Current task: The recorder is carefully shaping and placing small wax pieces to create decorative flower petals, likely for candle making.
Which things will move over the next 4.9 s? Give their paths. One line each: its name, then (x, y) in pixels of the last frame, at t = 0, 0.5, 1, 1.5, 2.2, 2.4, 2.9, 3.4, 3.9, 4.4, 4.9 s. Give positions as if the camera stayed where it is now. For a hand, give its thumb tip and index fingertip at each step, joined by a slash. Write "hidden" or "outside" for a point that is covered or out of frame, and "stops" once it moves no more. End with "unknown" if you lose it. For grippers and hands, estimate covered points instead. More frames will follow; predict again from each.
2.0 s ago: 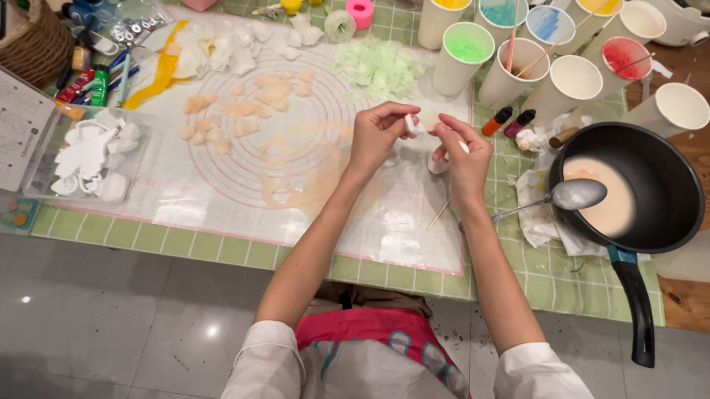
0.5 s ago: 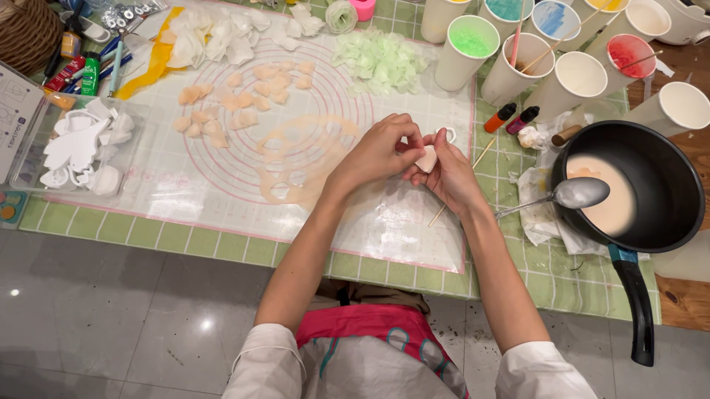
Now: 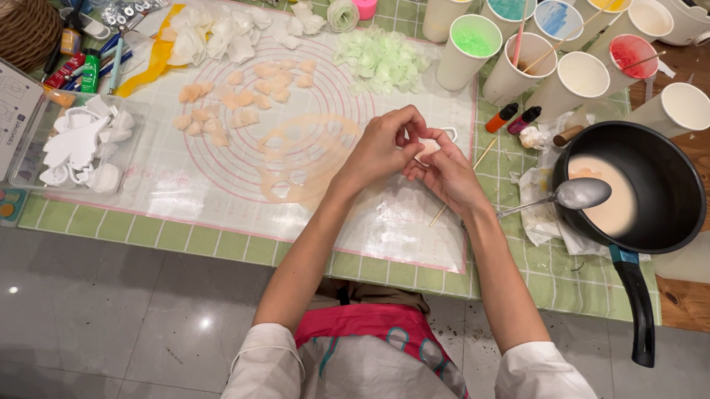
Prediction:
white concave petal mold half: (427, 151) (457, 125) (470, 122) (433, 133) (434, 134) (434, 135) (435, 136) (439, 130) stops
white convex petal mold half: (438, 160) (438, 160) (428, 136) (426, 134) (427, 136) (432, 134) (435, 131) (439, 124) (439, 122) (439, 129) (436, 125)
peach wax petal: (428, 146) (458, 123) (471, 120) hidden hidden hidden hidden hidden hidden hidden hidden
left hand: (419, 146)/(419, 131) (427, 123)/(424, 119) (434, 153)/(437, 124) (426, 129)/(421, 128) (430, 133)/(414, 134) (432, 132)/(417, 105) (433, 135)/(438, 122) (442, 136)/(443, 114) (436, 137)/(437, 120) (427, 140)/(434, 128) (436, 136)/(436, 127)
right hand: (425, 156)/(415, 133) (467, 123)/(460, 105) (480, 123)/(473, 106) (439, 133)/(433, 113) (451, 125)/(424, 121) (440, 133)/(429, 118) (435, 139)/(436, 124) (447, 135)/(441, 117) (452, 139)/(445, 108) (459, 132)/(436, 123) (452, 130)/(436, 117)

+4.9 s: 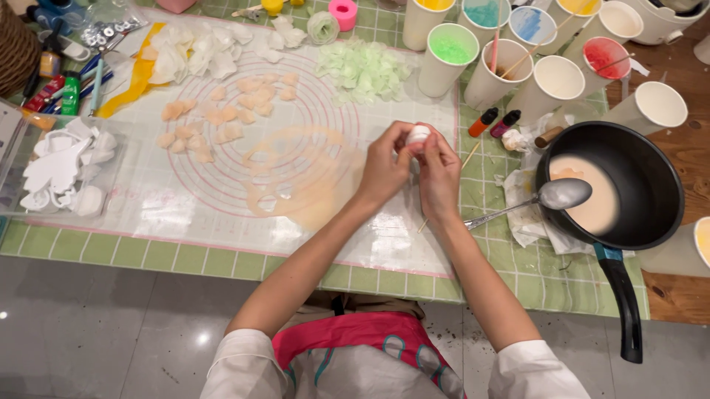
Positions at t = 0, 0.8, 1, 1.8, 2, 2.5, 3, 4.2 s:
white concave petal mold half: (418, 137) (423, 140) (452, 132) (427, 141) (436, 154) (425, 165) (430, 160) (436, 161)
white convex petal mold half: (418, 132) (413, 140) (407, 154) (405, 178) stops
peach wax petal: hidden hidden (452, 129) (422, 141) (399, 130) (400, 138) (401, 135) hidden
left hand: (419, 144)/(418, 135) (407, 133)/(405, 132) (405, 147)/(402, 145) (411, 140)/(411, 133) (393, 127)/(390, 131) (392, 136)/(389, 140) (402, 134)/(394, 141) (215, 123)/(198, 117)
right hand: (434, 137)/(418, 125) (430, 137)/(415, 120) (476, 131)/(450, 113) (442, 138)/(425, 129) (444, 144)/(441, 142) (406, 154)/(405, 146) (408, 148)/(417, 135) (416, 145)/(415, 137)

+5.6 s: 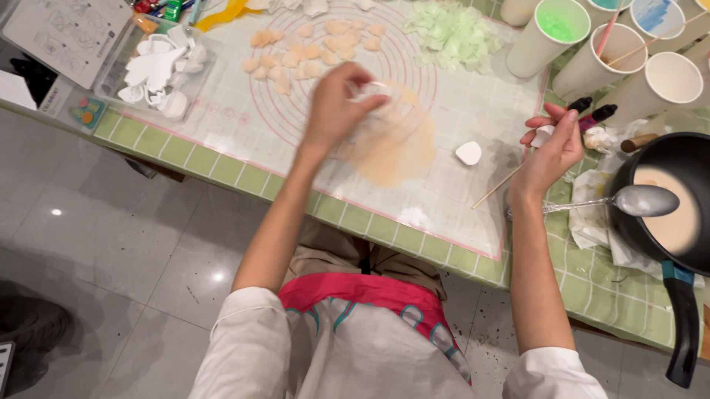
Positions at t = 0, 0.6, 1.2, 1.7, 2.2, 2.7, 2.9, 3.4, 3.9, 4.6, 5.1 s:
white ring-shaped petal cutter: (375, 91) (375, 131) (374, 132) (377, 130) (377, 132) (379, 128) (379, 129) (374, 133) (377, 133) (365, 123) (422, 99)
white concave petal mold half: (543, 136) (419, 139) hidden hidden hidden hidden hidden hidden hidden (408, 140) (465, 126)
peach wax petal: hidden hidden hidden hidden hidden hidden hidden hidden hidden (366, 125) (422, 101)
left hand: (385, 102)/(369, 84) (384, 139)/(369, 127) (378, 145)/(370, 128) (380, 143)/(371, 125) (380, 144)/(372, 129) (371, 136)/(372, 129) (369, 140)/(377, 125) (368, 141)/(380, 131) (366, 142)/(380, 133) (364, 137)/(371, 128) (425, 100)/(433, 95)
right hand: (576, 114)/(545, 111) (400, 136)/(393, 122) (385, 141)/(385, 133) (387, 139)/(385, 139) (387, 140)/(386, 141) (377, 159)/(388, 122) (379, 161)/(390, 125) (379, 163)/(389, 130) (378, 161)/(386, 126) (377, 160)/(386, 122) (434, 119)/(441, 90)

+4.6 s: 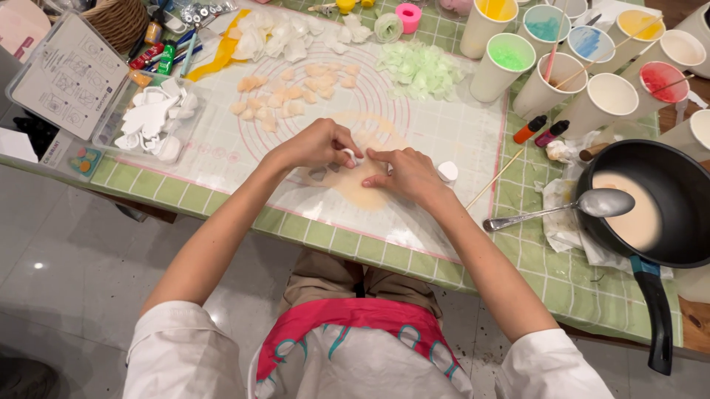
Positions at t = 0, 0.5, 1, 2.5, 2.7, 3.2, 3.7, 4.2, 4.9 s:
white ring-shaped petal cutter: (349, 156) (399, 131) (449, 134) (440, 155) (440, 155) (440, 155) (440, 155) (440, 155) hidden
white concave petal mold half: (390, 168) (440, 151) (480, 150) (489, 152) (485, 153) (459, 148) (462, 144) (487, 130) (468, 137)
white convex petal mold half: (447, 172) (447, 172) (447, 172) (447, 172) (447, 172) (447, 172) (447, 172) (447, 172) (472, 127)
peach wax petal: (351, 157) (399, 132) (451, 134) (463, 130) (460, 131) (454, 143) (463, 146) (488, 129) hidden
left hand: (350, 169)/(356, 160) (402, 132)/(408, 127) (450, 133)/(453, 127) (428, 144)/(447, 134) (452, 130)/(456, 127) (451, 134)/(456, 132) (463, 136)/(466, 130) (461, 138)/(462, 124) (479, 149)/(470, 121)
right hand: (364, 189)/(369, 154) (412, 148)/(415, 122) (454, 141)/(457, 123) (472, 133)/(463, 135) (468, 136)/(459, 139) (478, 137)/(458, 136) (479, 138)/(459, 134) (506, 131)/(491, 119) (488, 134)/(468, 121)

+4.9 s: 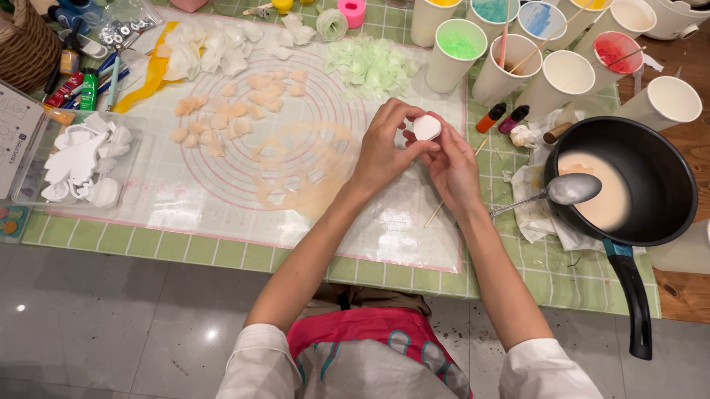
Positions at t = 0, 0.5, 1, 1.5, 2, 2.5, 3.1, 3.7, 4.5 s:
white concave petal mold half: (427, 132) (432, 131) (428, 138) (430, 139) (430, 138) (429, 140) (424, 130) (440, 130) (440, 151)
white convex petal mold half: (426, 126) (438, 133) (428, 134) (429, 133) (430, 133) (424, 136) (425, 124) (409, 183) (409, 171)
peach wax petal: hidden hidden hidden hidden hidden hidden hidden (440, 129) (406, 122)
left hand: (438, 147)/(424, 117) (436, 158)/(430, 115) (427, 137)/(435, 129) (430, 139)/(432, 132) (432, 138)/(433, 130) (426, 134)/(430, 136) (430, 128)/(423, 102) (417, 168)/(416, 162) (400, 119)/(396, 123)
right hand: (447, 127)/(425, 113) (444, 131)/(429, 115) (428, 141)/(427, 126) (440, 137)/(427, 124) (435, 138)/(424, 125) (431, 138)/(421, 126) (451, 127)/(422, 117) (459, 127)/(442, 116) (451, 133)/(439, 142)

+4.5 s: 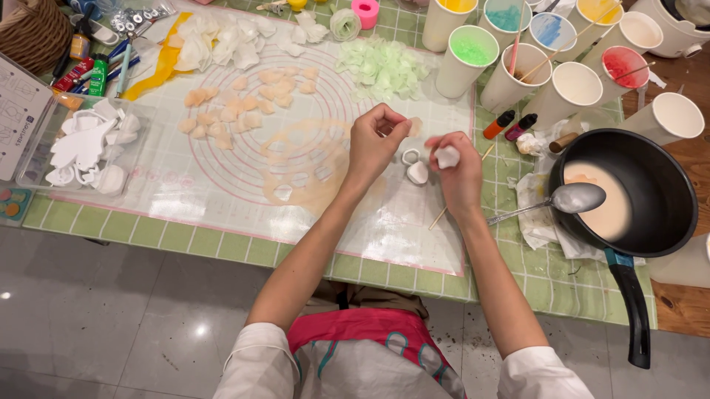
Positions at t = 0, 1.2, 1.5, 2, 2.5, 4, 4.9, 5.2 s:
white ring-shaped petal cutter: (412, 156) (412, 156) (412, 156) (412, 156) (412, 156) (342, 161) stops
white concave petal mold half: (446, 156) (449, 163) (451, 165) (448, 165) (468, 162) hidden hidden hidden
peach wax petal: (414, 126) (423, 135) (426, 134) (372, 108) (308, 96) stops
left hand: (408, 124)/(403, 127) (415, 133)/(411, 134) (419, 134)/(416, 135) (365, 104)/(363, 103) (365, 143)/(381, 129) (337, 169)/(337, 156) (336, 174)/(338, 163) (336, 170)/(339, 161)
right hand: (458, 139)/(445, 148) (427, 145)/(437, 139) (430, 146)/(435, 140) (426, 150)/(430, 135) (458, 133)/(448, 132) (346, 174)/(347, 153) (346, 174)/(345, 166) (342, 172)/(348, 167)

